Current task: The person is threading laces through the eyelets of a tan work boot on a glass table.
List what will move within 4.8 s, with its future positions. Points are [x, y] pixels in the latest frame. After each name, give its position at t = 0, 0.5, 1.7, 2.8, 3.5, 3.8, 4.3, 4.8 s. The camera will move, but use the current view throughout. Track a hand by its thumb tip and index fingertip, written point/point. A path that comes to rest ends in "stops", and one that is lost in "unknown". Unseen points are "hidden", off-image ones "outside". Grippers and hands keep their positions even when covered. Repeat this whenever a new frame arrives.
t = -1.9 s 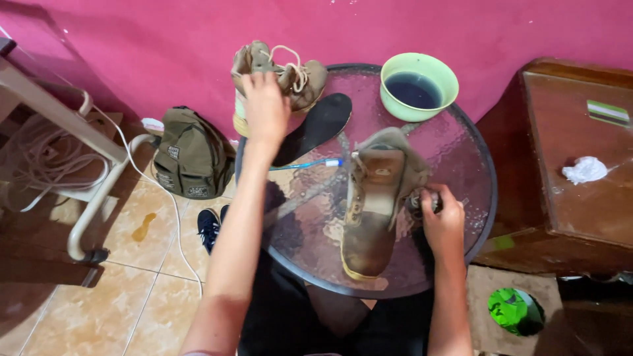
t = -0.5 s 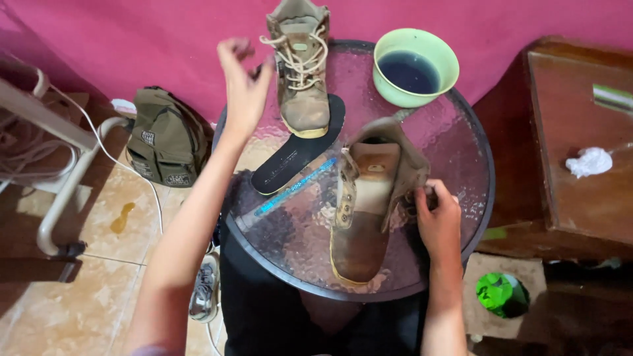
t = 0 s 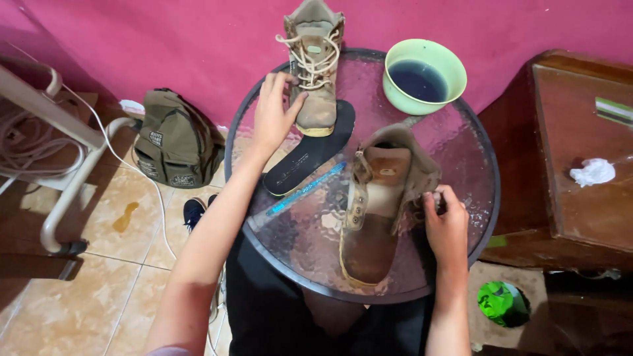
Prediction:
loose tan shoelace: [425, 203] [443, 208] [412, 230] [378, 162] [320, 141] [293, 242] [299, 249] [301, 235]
left hand: [308, 95]/[295, 84] [344, 183]/[349, 169] [414, 222]/[433, 215] [185, 117]/[190, 125] outside [165, 56]/[171, 50] [262, 123]/[262, 121] [360, 265]/[367, 253]
right hand: [427, 195]/[429, 192] [457, 205]/[455, 198] [403, 245]/[411, 227] [577, 223]/[594, 253] [432, 234]/[424, 224] [378, 228]/[360, 204] [443, 240]/[432, 217] [440, 260]/[435, 238]

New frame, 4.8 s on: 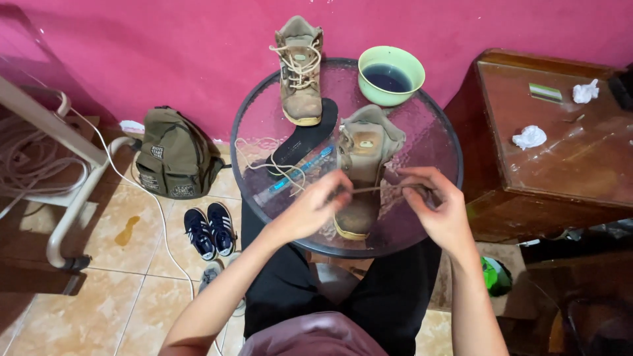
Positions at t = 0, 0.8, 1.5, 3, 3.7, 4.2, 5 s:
tan work boot with open tongue: [363, 171] [363, 171] [363, 171] [364, 152] stops
loose tan shoelace: [300, 181] [299, 184] [305, 192] [303, 173] [298, 175] [296, 176] [314, 197]
left hand: [347, 200]/[352, 192] [338, 229]/[330, 228] [366, 240]/[354, 237] [365, 167]/[367, 161] [370, 173]/[372, 169] [371, 170]/[367, 168] [329, 149]/[335, 139]
right hand: [406, 190]/[401, 172] [423, 201]/[418, 182] [443, 171]/[445, 148] [388, 180]/[390, 174] [386, 182]/[386, 179] [377, 176]/[380, 173] [374, 164]/[377, 160]

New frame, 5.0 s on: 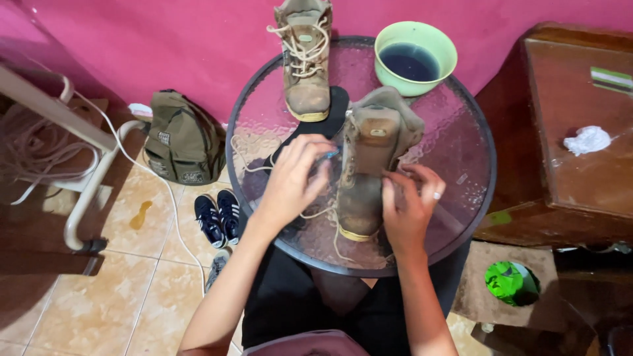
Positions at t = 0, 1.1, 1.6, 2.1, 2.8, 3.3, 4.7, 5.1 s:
tan work boot with open tongue: [371, 164] [371, 165] [368, 163] [361, 162] [367, 164] [370, 168] [372, 169] [385, 182]
loose tan shoelace: [312, 215] [322, 210] [289, 187] [281, 183] [380, 146] [397, 199] [404, 140] [396, 163]
left hand: [329, 163]/[336, 152] [336, 177]/[341, 173] [343, 183]/[341, 182] [340, 182]/[340, 178] [349, 190]/[344, 177] [366, 159]/[371, 147] [371, 232]/[381, 220] [327, 230]/[338, 218]
right hand: [385, 178]/[388, 174] [366, 183]/[362, 177] [366, 175]/[363, 165] [355, 183]/[356, 173] [438, 114]/[440, 105] [399, 193]/[412, 175] [489, 10]/[485, 34] unknown

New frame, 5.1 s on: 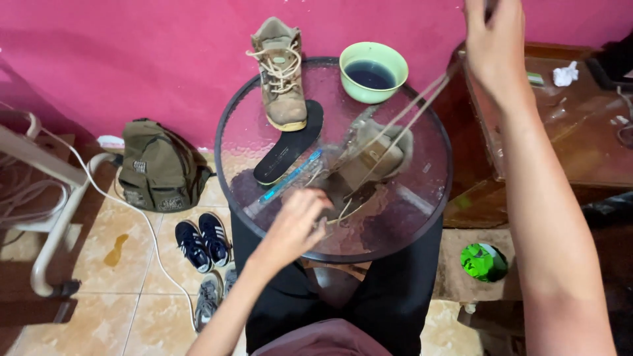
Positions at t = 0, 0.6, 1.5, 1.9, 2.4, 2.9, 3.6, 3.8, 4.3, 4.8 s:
tan work boot with open tongue: [362, 170] [346, 175] [346, 175] [357, 164] [353, 164] [344, 167] [345, 172] [345, 172] [345, 172] [350, 168]
loose tan shoelace: [369, 153] [364, 179] [342, 181] [404, 138] [437, 125] [481, 147] [364, 143] [372, 143] [372, 155] [547, 107]
left hand: [318, 219]/[326, 207] [299, 185]/[302, 187] [254, 193]/[260, 187] [324, 195]/[319, 157] [326, 195]/[315, 168] [319, 201]/[313, 182] [374, 148]/[376, 134] [372, 145]/[377, 135] [381, 133]/[385, 127] [377, 184]/[369, 175]

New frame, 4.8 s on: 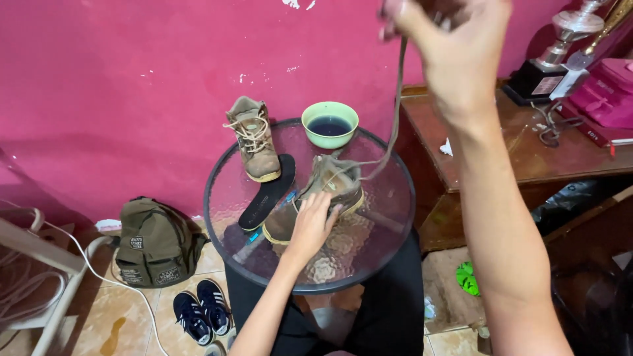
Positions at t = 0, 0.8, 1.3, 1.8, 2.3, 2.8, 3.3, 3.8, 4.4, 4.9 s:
tan work boot with open tongue: [318, 198] [317, 202] [317, 202] [317, 202] [317, 202] [317, 202] [317, 202] [317, 202] [310, 194] [288, 177]
loose tan shoelace: [396, 119] [316, 169] [301, 180] [295, 191] [300, 219] [287, 207] [320, 233] [299, 228] [397, 150] [305, 216]
left hand: [341, 206]/[333, 200] [326, 117]/[326, 129] [321, 134]/[321, 120] [304, 137]/[302, 128] [292, 153]/[283, 157] [288, 149]/[282, 159] [293, 174]/[286, 173] [295, 192]/[287, 192] [309, 223]/[296, 189] [313, 215]/[293, 172]
right hand: [383, 9]/[385, 12] [349, 146]/[349, 139] [321, 189]/[320, 181] [281, 223]/[276, 221] [304, 288]/[309, 299] [300, 249]/[302, 265] [372, 302]/[357, 280] [332, 218]/[331, 227] [456, 91]/[447, 113] [309, 197]/[309, 207]

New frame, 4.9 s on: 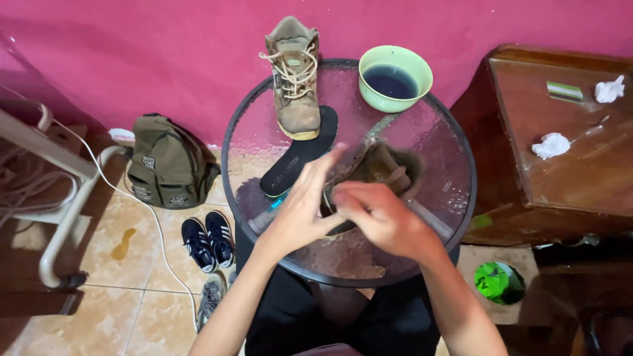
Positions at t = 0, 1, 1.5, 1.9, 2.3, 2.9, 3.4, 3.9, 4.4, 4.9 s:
tan work boot with open tongue: [372, 181] [372, 181] [372, 181] [372, 181] [365, 211] [366, 232] [361, 224] [376, 224] [375, 228] [378, 223]
loose tan shoelace: [341, 198] [292, 142] [277, 166] [280, 173] [278, 183] [278, 183] [278, 183] [278, 183] [293, 197] [305, 213]
left hand: [358, 215]/[346, 152] [246, 132]/[248, 153] [234, 134]/[242, 154] [257, 161]/[250, 156] [322, 214]/[315, 206] [337, 230]/[331, 225] [337, 232]/[332, 228] [334, 231]/[331, 229] [348, 240]/[340, 239] [356, 260]/[350, 259]
right hand: [357, 187]/[354, 198] [423, 127]/[410, 100] [366, 118]/[347, 97] [401, 203]/[426, 181] [371, 204]/[421, 177] [393, 211]/[399, 197] [393, 213]/[398, 199] [394, 212]/[398, 199] [391, 213]/[395, 196] [398, 214]/[402, 200]

